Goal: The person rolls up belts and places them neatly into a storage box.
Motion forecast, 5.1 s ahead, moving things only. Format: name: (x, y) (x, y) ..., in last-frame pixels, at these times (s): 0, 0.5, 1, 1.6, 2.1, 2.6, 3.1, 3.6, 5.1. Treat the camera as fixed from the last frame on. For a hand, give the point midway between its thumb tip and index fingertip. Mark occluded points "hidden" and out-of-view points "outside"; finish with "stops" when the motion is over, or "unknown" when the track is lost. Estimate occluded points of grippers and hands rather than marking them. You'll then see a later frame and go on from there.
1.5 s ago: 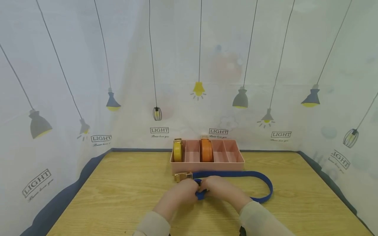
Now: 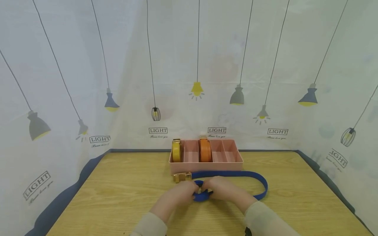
blue belt with gold buckle: (229, 174) (227, 174) (227, 174) (226, 174) (225, 174) (224, 174) (223, 173) (222, 174) (218, 174)

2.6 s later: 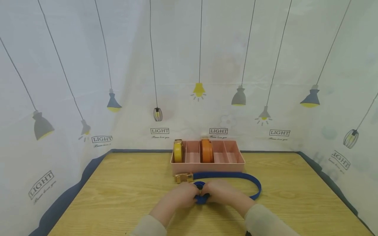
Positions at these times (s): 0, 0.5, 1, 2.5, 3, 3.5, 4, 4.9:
blue belt with gold buckle: (226, 175) (225, 174) (223, 175) (220, 175) (219, 175) (217, 175) (215, 175) (212, 175)

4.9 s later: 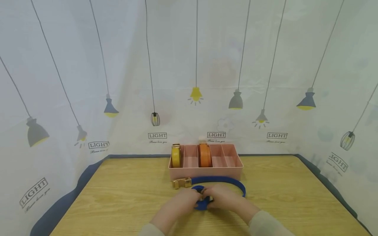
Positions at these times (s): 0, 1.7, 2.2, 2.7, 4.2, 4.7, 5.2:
blue belt with gold buckle: (210, 180) (201, 189) (200, 192) stops

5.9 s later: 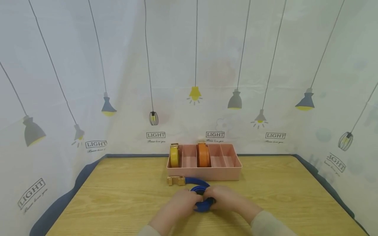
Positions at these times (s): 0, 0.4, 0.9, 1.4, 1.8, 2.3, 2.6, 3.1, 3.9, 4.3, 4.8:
left hand: (199, 203) (194, 201) (199, 202) (192, 201) (197, 204) (191, 204) (193, 204) (193, 204) (194, 203) (194, 198) (194, 188)
right hand: (205, 201) (207, 199) (205, 202) (204, 200) (202, 203) (204, 198) (203, 200) (201, 199) (201, 199) (200, 196) (199, 182)

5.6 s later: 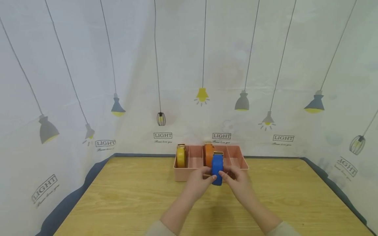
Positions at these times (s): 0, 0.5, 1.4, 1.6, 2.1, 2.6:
blue belt with gold buckle: (217, 168) (231, 154) (237, 155) stops
left hand: (215, 171) (230, 161) (234, 157) stops
right hand: (218, 168) (234, 158) (238, 151) stops

